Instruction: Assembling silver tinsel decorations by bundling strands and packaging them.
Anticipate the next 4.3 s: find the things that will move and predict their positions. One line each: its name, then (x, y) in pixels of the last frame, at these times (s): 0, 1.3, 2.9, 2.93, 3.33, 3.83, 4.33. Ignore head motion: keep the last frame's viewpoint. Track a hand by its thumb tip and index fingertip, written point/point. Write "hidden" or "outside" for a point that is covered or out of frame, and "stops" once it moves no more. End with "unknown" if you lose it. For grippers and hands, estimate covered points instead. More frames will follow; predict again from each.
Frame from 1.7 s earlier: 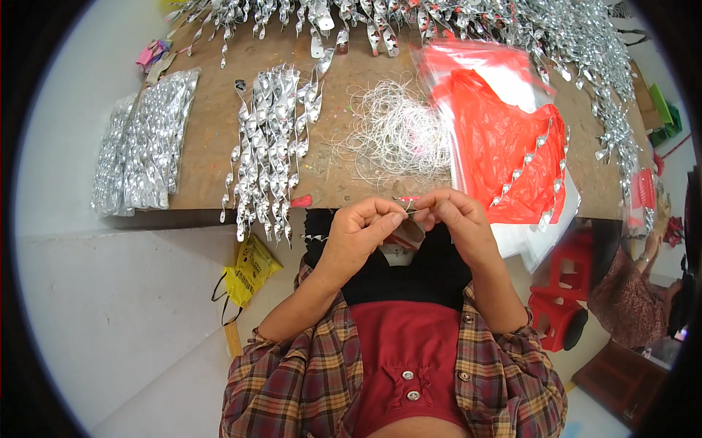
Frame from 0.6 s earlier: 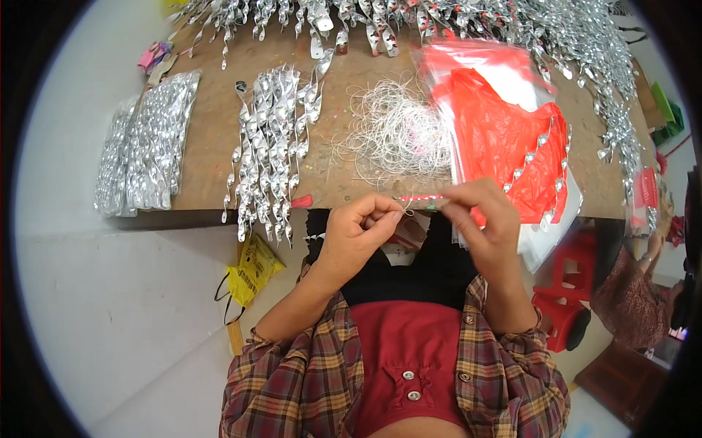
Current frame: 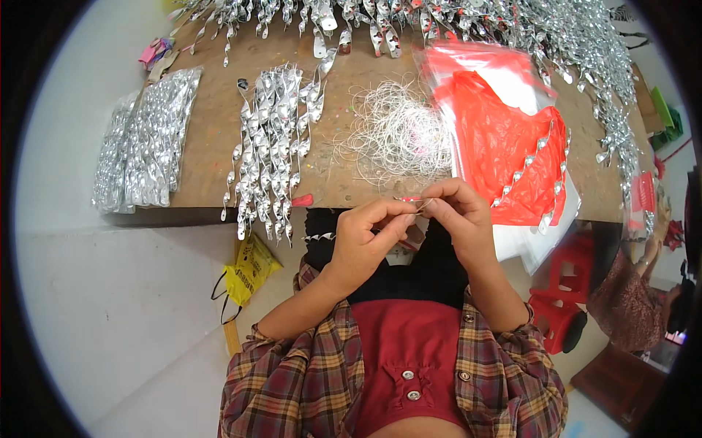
short white string: (419, 210) (428, 292) (462, 272) (459, 273) (476, 270) (470, 274) (473, 278)
left hand: (406, 219)/(411, 212) (407, 300)/(412, 295) (434, 265)/(433, 264) (432, 267)/(430, 266) (458, 276)/(461, 273) (457, 277)/(460, 272) (462, 282)/(469, 275)
right hand: (429, 205)/(428, 197) (447, 296)/(452, 307) (486, 286)/(488, 279) (485, 287)/(487, 279) (499, 285)/(501, 279) (476, 278)/(480, 277) (480, 284)/(479, 280)

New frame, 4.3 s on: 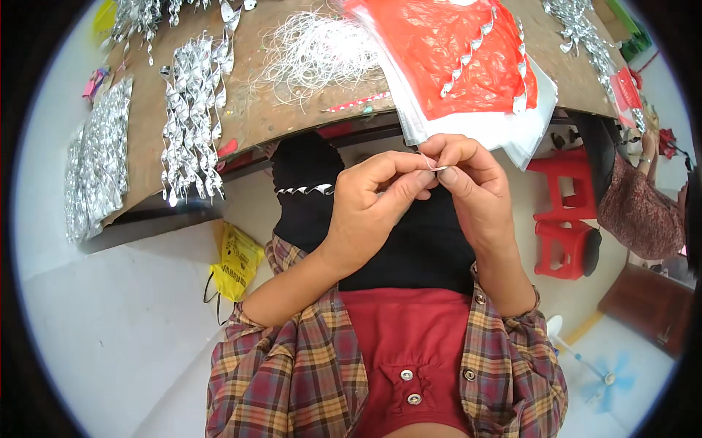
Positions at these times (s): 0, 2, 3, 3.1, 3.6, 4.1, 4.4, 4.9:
short white string: (437, 169) (413, 118) (443, 181) (437, 181) (415, 160) (415, 150) (409, 149) (427, 141)
left hand: (424, 177)/(431, 168) (392, 126)/(400, 128) (425, 189)/(433, 176) (420, 186)/(428, 170) (398, 162)/(405, 153) (398, 165)/(404, 158) (402, 174)/(407, 166) (411, 147)/(417, 136)
right hand: (447, 171)/(446, 168) (438, 122)/(434, 106) (457, 184)/(454, 177) (451, 182)/(448, 174) (426, 169)/(421, 162) (433, 145)/(432, 138) (427, 152)/(421, 143) (439, 153)/(432, 144)

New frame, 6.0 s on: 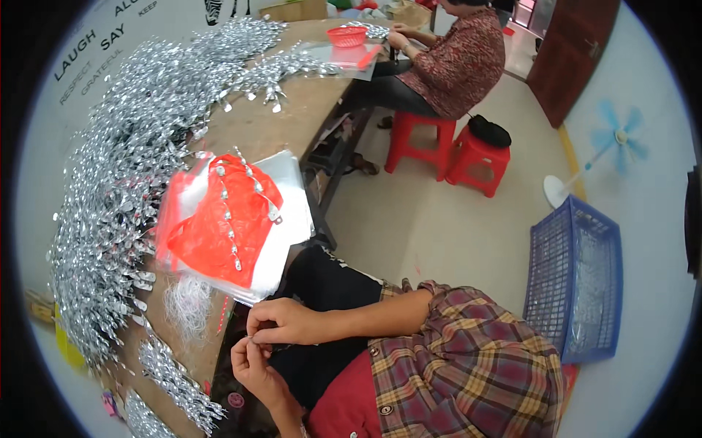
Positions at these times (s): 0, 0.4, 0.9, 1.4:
short white string: (250, 338) (255, 335) (266, 323) hidden
left hand: (249, 341)/(253, 338) (252, 341)/(257, 340) (263, 330)/(266, 326) (262, 336)/(264, 335)
right hand: (258, 339)/(260, 335) (262, 336)/(266, 334) (271, 319)/(270, 320) (266, 337)/(266, 329)

